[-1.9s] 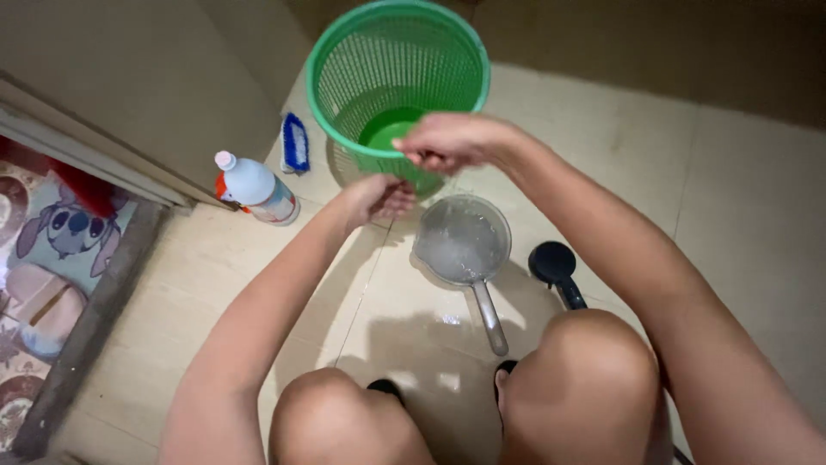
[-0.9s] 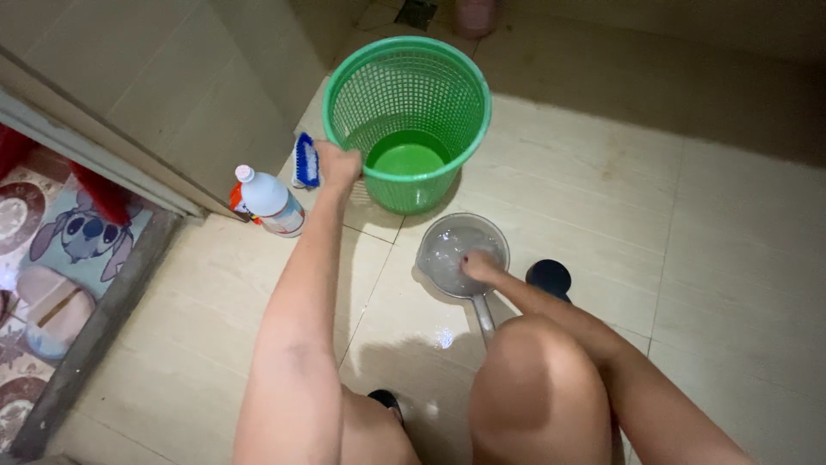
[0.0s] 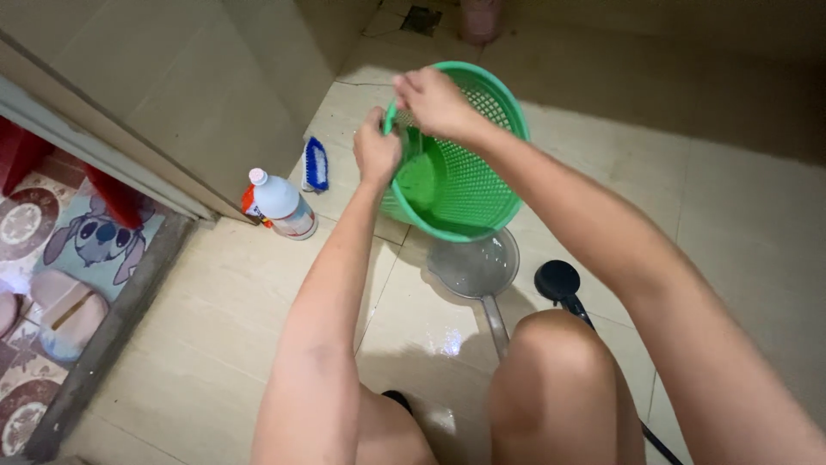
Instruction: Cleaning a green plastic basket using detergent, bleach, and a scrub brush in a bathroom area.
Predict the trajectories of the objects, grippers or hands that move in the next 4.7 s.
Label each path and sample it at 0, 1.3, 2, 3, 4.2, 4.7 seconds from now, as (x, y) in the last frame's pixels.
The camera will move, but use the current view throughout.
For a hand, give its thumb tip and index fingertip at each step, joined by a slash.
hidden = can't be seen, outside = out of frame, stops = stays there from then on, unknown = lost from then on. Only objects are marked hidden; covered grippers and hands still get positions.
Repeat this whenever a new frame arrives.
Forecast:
green plastic basket: (454, 155) (444, 153) (454, 121) (432, 134) (424, 128) (428, 120)
left hand: (393, 128)/(388, 119) (371, 107)/(379, 120) (403, 111)/(400, 103) (388, 122)/(386, 115) (356, 144)/(358, 145) (363, 137)/(362, 126)
right hand: (395, 87)/(400, 111) (361, 89)/(368, 111) (465, 258)/(466, 273) (438, 114)/(429, 121) (353, 231)/(355, 227) (303, 184)/(297, 168)

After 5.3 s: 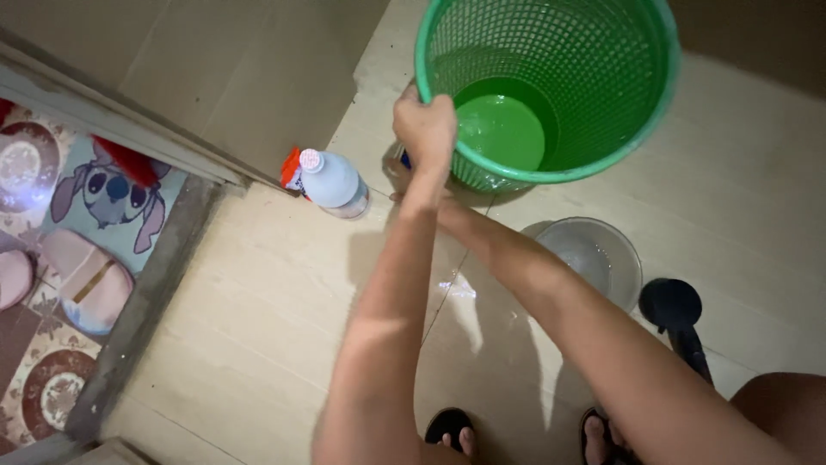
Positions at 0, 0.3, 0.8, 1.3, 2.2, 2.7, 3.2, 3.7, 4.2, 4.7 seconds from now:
green plastic basket: (542, 88) (531, 86) (531, 78) (538, 87) (611, 203) (651, 236) (627, 231) (585, 186) (540, 171) (556, 172)
translucent grey water dipper: (589, 265) (589, 265) (589, 265) (615, 280) outside outside outside outside (711, 234) (683, 233)
blue and white scrub brush: (405, 160) (400, 166) (442, 242) stops
left hand: (434, 98)/(432, 75) (425, 105)/(422, 93) (425, 103)/(427, 90) (439, 92)/(440, 76) (541, 126)/(531, 123) (595, 147)/(591, 147) (549, 142)/(552, 140) (483, 154)/(491, 136) (434, 167)/(434, 154) (443, 164)/(440, 160)
right hand: (385, 211)/(374, 192) (406, 235)/(394, 220) (532, 279)/(549, 273) (589, 305)/(589, 324) outside outside outside outside (690, 277)/(684, 281) (606, 322)/(631, 337)

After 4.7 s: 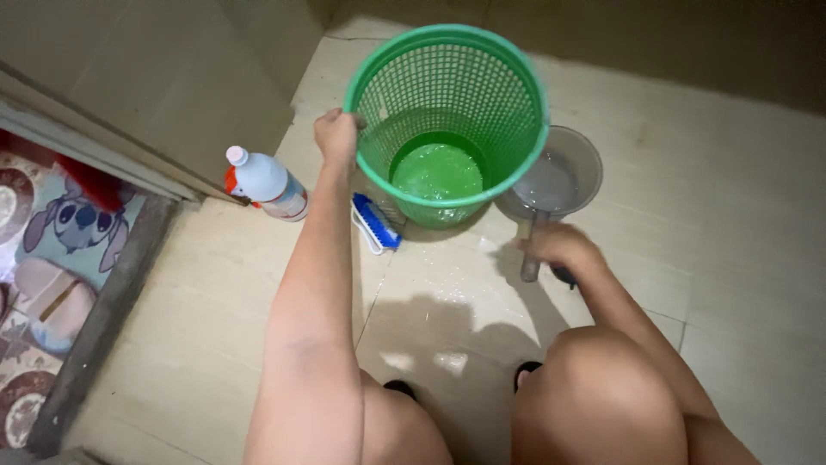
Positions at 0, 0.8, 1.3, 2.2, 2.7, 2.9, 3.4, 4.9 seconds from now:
green plastic basket: (445, 124) (462, 135) (443, 138) (453, 214) (460, 252) (462, 245) (454, 245) (454, 248)
blue and white scrub brush: (376, 223) (401, 244) (564, 239) (429, 236) (412, 269) (419, 256) (423, 258) (418, 283)
left hand: (356, 124)/(355, 122) (367, 138)/(362, 113) (359, 138)/(352, 115) (375, 174)/(369, 157) (402, 186)/(411, 165) (397, 188)/(406, 165) (393, 188)/(402, 167) (395, 188)/(401, 170)
right hand: (505, 245)/(530, 258) (417, 265)/(408, 248) (566, 258)/(558, 233) (431, 246)/(430, 229) (420, 282)/(417, 261) (430, 273)/(428, 249) (430, 281)/(418, 260) (416, 297)/(412, 266)

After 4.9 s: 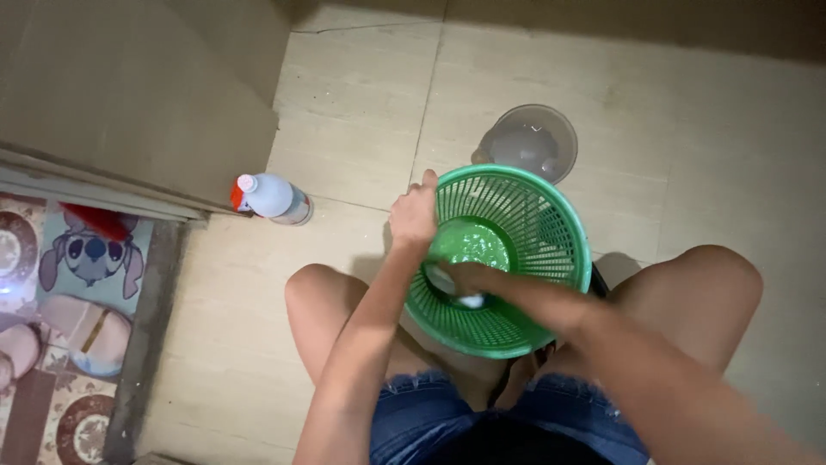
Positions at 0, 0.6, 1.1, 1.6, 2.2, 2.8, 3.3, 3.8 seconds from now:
green plastic basket: (497, 260) (498, 260) (501, 261) (501, 258) (498, 260) (500, 258) (497, 252) (433, 218)
blue and white scrub brush: (454, 285) (462, 249) (457, 243) (446, 256) (449, 274) (490, 234) (454, 256) (440, 195)
left hand: (424, 202)/(427, 182) (424, 206)/(429, 183) (425, 205)/(429, 183) (426, 203)/(430, 180) (424, 204)/(428, 182) (425, 199)/(428, 179) (426, 191)/(426, 172) (388, 169)/(371, 163)
right hand: (451, 294)/(441, 260) (469, 277)/(452, 245) (462, 274)/(453, 241) (454, 268)/(447, 241) (462, 290)/(438, 264) (482, 269)/(469, 229) (437, 262)/(445, 248) (434, 215)/(435, 181)

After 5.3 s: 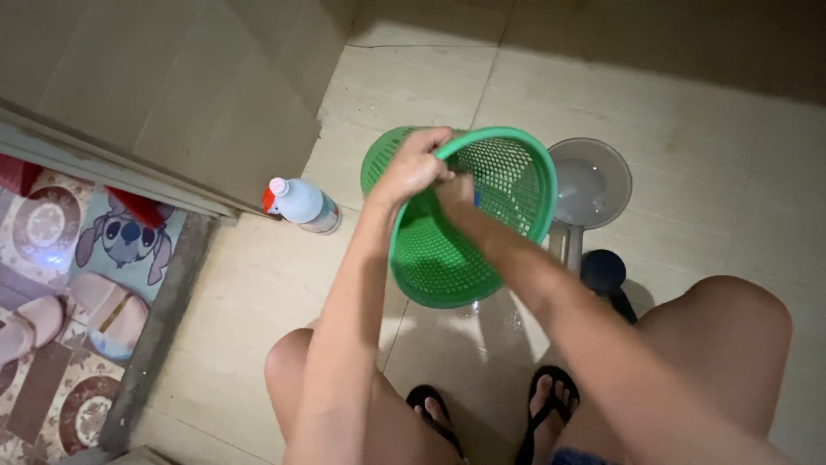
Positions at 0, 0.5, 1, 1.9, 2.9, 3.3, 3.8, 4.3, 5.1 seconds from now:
green plastic basket: (462, 211) (459, 208) (458, 204) (461, 206) (471, 199) (477, 207) (482, 218) (456, 198) (432, 131)
blue and white scrub brush: (465, 194) (437, 220) (421, 243) (464, 171) (479, 188) (438, 233) (536, 320) outside (556, 352)
left hand: (447, 176)/(444, 159) (444, 173)/(441, 157) (446, 176)/(452, 153) (436, 176)/(432, 160) (444, 165)/(429, 157) (461, 175)/(449, 165) (481, 179)/(469, 168) (378, 176)/(378, 170) (421, 184)/(439, 161)
right hand: (436, 182)/(438, 179) (433, 231)/(441, 210) (401, 227)/(410, 227) (449, 192)/(452, 185) (449, 215)/(462, 189) (410, 209)/(409, 215) (466, 273)/(476, 238) (578, 275)/(589, 270) (486, 271)/(489, 265)

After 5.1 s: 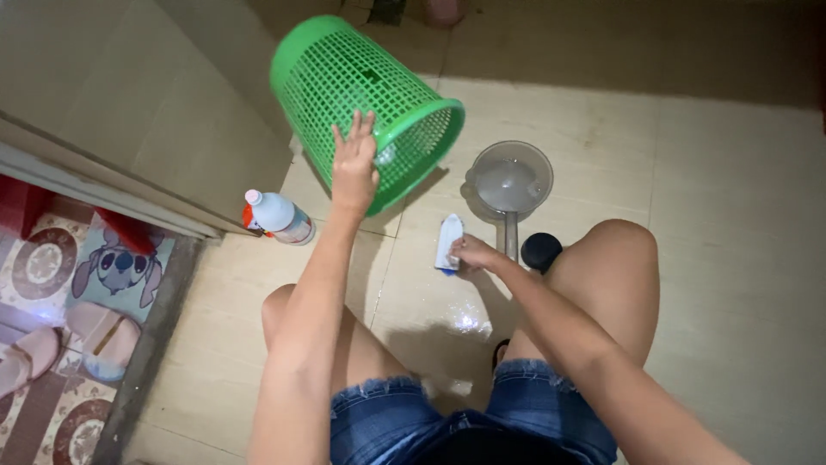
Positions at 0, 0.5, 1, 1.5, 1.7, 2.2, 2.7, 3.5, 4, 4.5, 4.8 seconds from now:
green plastic basket: (363, 114) (345, 108) (373, 107) (368, 145) (372, 138) (407, 166) (406, 187) (426, 208) (420, 173) (431, 202) (427, 187)
translucent grey water dipper: (510, 182) (510, 182) (506, 175) (524, 127) (507, 104) (435, 80) (529, 93) (469, 113) (499, 102) (482, 105) (463, 101)
left hand: (362, 161)/(372, 138) (348, 150)/(358, 135) (314, 142)/(304, 122) (294, 166)/(283, 165) (356, 144)/(338, 133) (367, 146)/(365, 150) (346, 166)/(356, 175) (373, 166)/(376, 170) (374, 196)/(373, 189) (374, 159)/(378, 167) (374, 171)/(375, 176)
right hand: (449, 251)/(452, 247) (500, 220)/(526, 217) (493, 201)/(491, 208) (502, 188)/(506, 183) (493, 181)/(497, 173) (445, 181)/(451, 168) (529, 188)/(534, 178) (490, 199)/(491, 190) (513, 188)/(510, 181) (498, 188)/(502, 180) (493, 180)/(491, 175)

